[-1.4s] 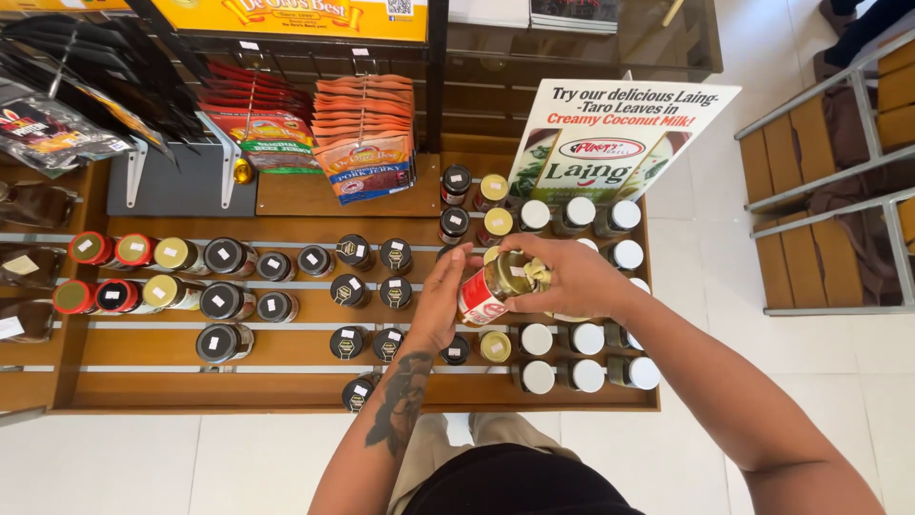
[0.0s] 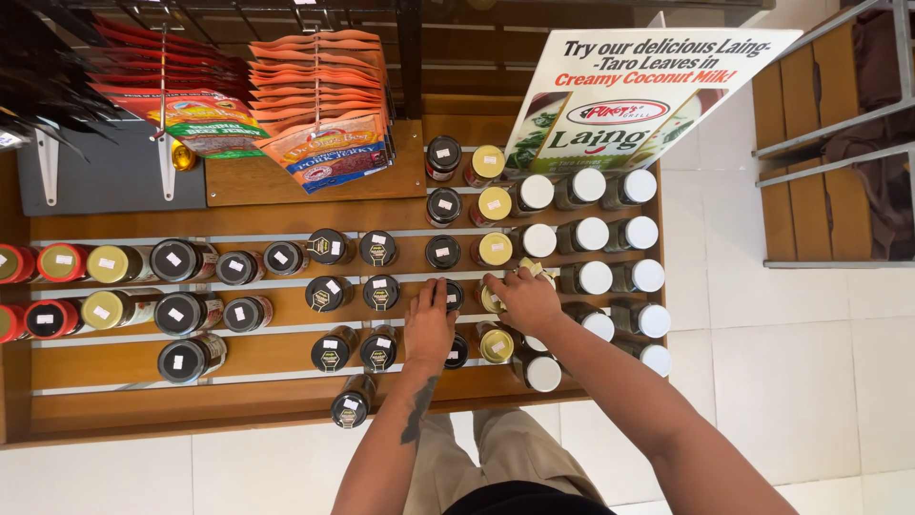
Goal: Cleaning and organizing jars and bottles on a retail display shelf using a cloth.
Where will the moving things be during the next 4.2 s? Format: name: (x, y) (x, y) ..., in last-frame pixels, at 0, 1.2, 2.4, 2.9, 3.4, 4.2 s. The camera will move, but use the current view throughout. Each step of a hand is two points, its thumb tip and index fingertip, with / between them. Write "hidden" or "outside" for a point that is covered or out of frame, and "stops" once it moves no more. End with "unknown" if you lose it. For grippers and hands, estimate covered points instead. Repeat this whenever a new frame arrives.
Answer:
yellow patterned cloth: (530, 269) (523, 237) (471, 235) (464, 287) (485, 278) (534, 281)
gold-lidded jar with red label: (492, 250) (489, 248) (425, 281) (385, 269) (437, 292) (488, 273)
left hand: (455, 316)/(442, 279) (453, 314)/(435, 279) (455, 309)/(436, 248) (420, 282)/(397, 228) (469, 320)/(447, 242) (506, 299)/(468, 231)
right hand: (505, 318)/(489, 277) (491, 272)/(494, 226) (444, 208)/(448, 192) (455, 265)/(450, 237) (439, 274)/(426, 235) (483, 314)/(464, 221)

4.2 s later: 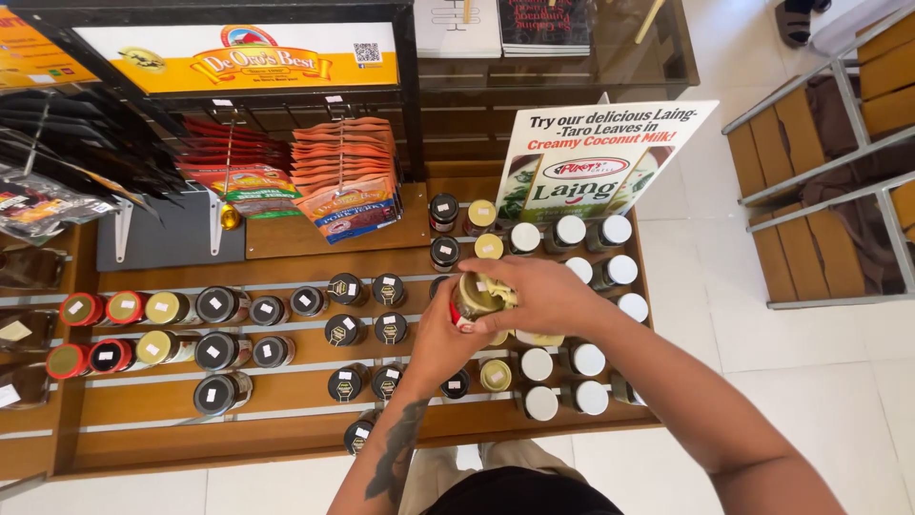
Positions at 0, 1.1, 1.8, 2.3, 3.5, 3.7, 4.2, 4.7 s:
yellow patterned cloth: (518, 308) (536, 273) (540, 275) (515, 286) (453, 298) (470, 316) (476, 300) (476, 319)
gold-lidded jar with red label: (479, 299) (497, 285) (500, 284) (491, 283) stops
gold-lidded jar with red label: (488, 248) (488, 248) (488, 248) (496, 245) (456, 325) (465, 353) (420, 341) (387, 351)
left hand: (499, 329)/(467, 275) (479, 357)/(469, 323) (482, 353)/(471, 323) (482, 346)/(470, 319) (486, 325)/(485, 286) (498, 350)/(476, 297) (480, 344)/(430, 275) (462, 331)/(401, 286)
right hand: (478, 334)/(462, 265) (514, 315)/(498, 277) (510, 322)/(499, 277) (490, 274)/(500, 231) (451, 335)/(448, 295) (442, 307)/(447, 285) (491, 268)/(467, 255) (477, 289)/(441, 281)

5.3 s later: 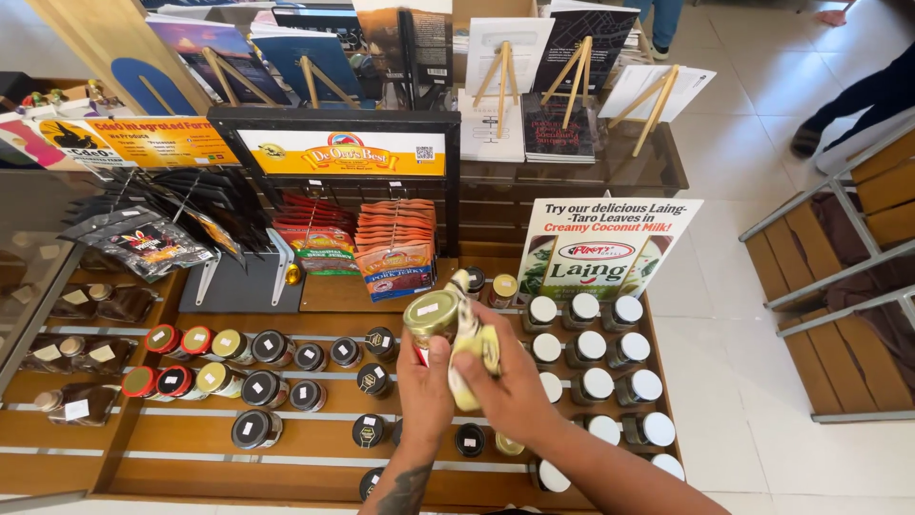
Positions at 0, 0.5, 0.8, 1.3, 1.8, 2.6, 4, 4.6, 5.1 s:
yellow patterned cloth: (473, 352) (454, 360) (468, 373) (540, 377) (553, 343) (583, 341) (557, 335) (539, 332) (571, 324)
gold-lidded jar with red label: (433, 323) (406, 337) (409, 343) (447, 354) (534, 349) (536, 323) (520, 318) stops
gold-lidded jar with red label: (503, 289) (503, 289) (503, 289) (503, 289) (503, 289) (503, 289) (503, 289) (500, 277) (526, 265)
left hand: (440, 336)/(440, 313) (452, 352)/(409, 316) (454, 355)/(410, 323) (480, 370)/(446, 331) (555, 380)/(525, 320) (514, 428)/(494, 388) (514, 423)/(496, 389) (511, 409)/(493, 383) (516, 379)/(498, 351)
right hand: (466, 354)/(469, 307) (464, 371)/(457, 332) (475, 333)/(445, 333) (537, 365)/(512, 339) (540, 384)/(522, 319) (551, 340)/(540, 305) (541, 327)/(535, 308) (516, 314)/(527, 287) (543, 310)/(555, 278)

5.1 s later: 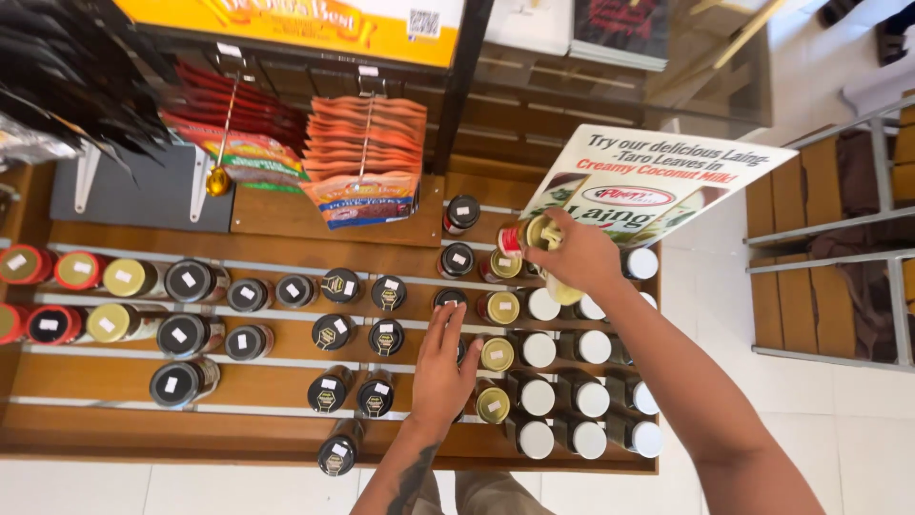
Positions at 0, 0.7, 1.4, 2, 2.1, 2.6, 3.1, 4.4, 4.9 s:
yellow patterned cloth: (559, 278) (511, 389) (466, 377) (551, 300) (533, 273) (488, 340) (503, 347) (582, 259) (532, 249)
gold-lidded jar with red label: (526, 236) (473, 385) (426, 322) (402, 279) (435, 300) (437, 304) (464, 326) (541, 242) (492, 210)
left hand: (479, 343)/(461, 305) (486, 414)/(477, 351) (429, 325)/(432, 290) (446, 275)/(415, 231) (475, 303)/(437, 251) (450, 312)/(448, 271) (478, 336)/(473, 294) (484, 332)/(462, 289) (456, 249)/(444, 215)
right hand: (528, 256)/(550, 210) (509, 366)/(504, 346) (469, 376)/(478, 318) (574, 263)/(535, 245) (568, 256)/(535, 230) (477, 358)/(490, 287) (508, 358)/(521, 308) (559, 270)/(549, 211) (503, 234)/(499, 188)

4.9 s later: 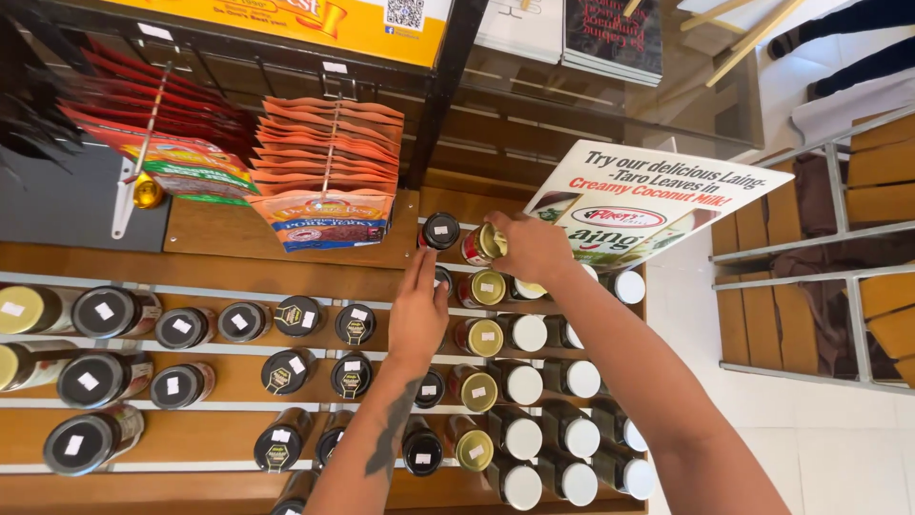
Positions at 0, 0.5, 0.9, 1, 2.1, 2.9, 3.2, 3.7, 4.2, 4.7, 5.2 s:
yellow patterned cloth: (526, 285) (541, 253) (539, 256) (539, 256) (495, 326) (473, 385) (461, 402) (416, 449) (426, 508) outside outside
gold-lidded jar with red label: (483, 243) (468, 241) (468, 240) (469, 239) (468, 272) stops
left hand: (445, 285)/(432, 248) (439, 250)/(436, 219) (440, 247)/(436, 222) (440, 246)/(436, 223) (448, 373)/(427, 340) (416, 446)/(388, 414) (420, 462)/(385, 426) (398, 504)/(385, 451) (387, 507)/(371, 465) (378, 514)/(362, 475) (445, 496)/(441, 451)
right hand: (495, 268)/(491, 219) (484, 262)/(476, 218) (492, 248)/(477, 219) (494, 249)/(475, 217) (498, 332)/(497, 305) (477, 418)/(470, 387) (475, 443)/(460, 404) (420, 505)/(406, 462) outside/(429, 499) outside/(442, 512) outside/(466, 463)

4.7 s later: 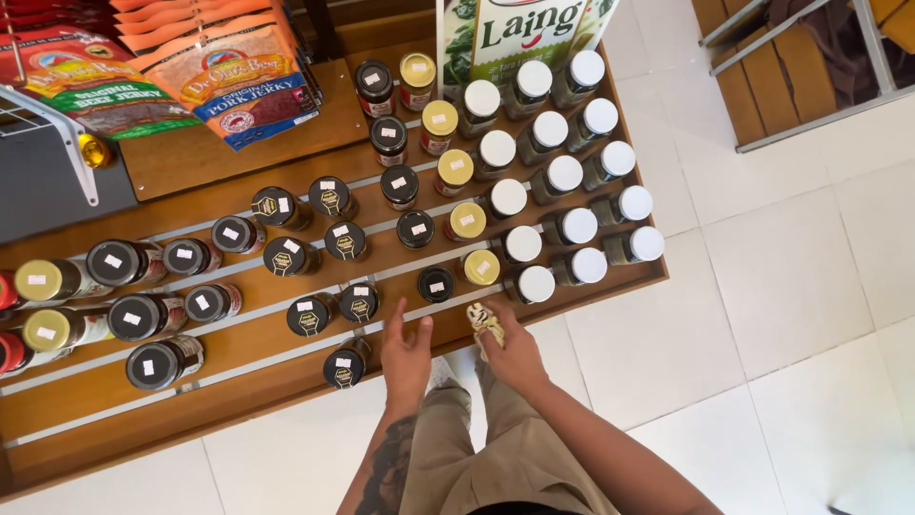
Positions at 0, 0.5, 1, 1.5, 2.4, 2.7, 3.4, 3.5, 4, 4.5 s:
yellow patterned cloth: (485, 323) (479, 332) (481, 314) (475, 312) (489, 230) (474, 196) (503, 181) (502, 180) (536, 144) (489, 150)
left hand: (427, 318)/(404, 298) (481, 290)/(463, 255) (467, 267)/(458, 237) (464, 217)/(455, 194) (445, 231)/(429, 203) (435, 231)/(417, 206) (403, 193)/(382, 168) (407, 197)/(383, 170) (412, 187)/(396, 154) (394, 147)/(375, 117)
right hand: (481, 332)/(484, 306) (484, 320)/(497, 272) (483, 320)/(486, 277) (475, 327)/(472, 306) (496, 255)/(489, 231) (494, 227)/(469, 204) (489, 171)/(499, 165) (485, 172)/(488, 154) (465, 185)/(463, 141) (464, 129)/(457, 100)

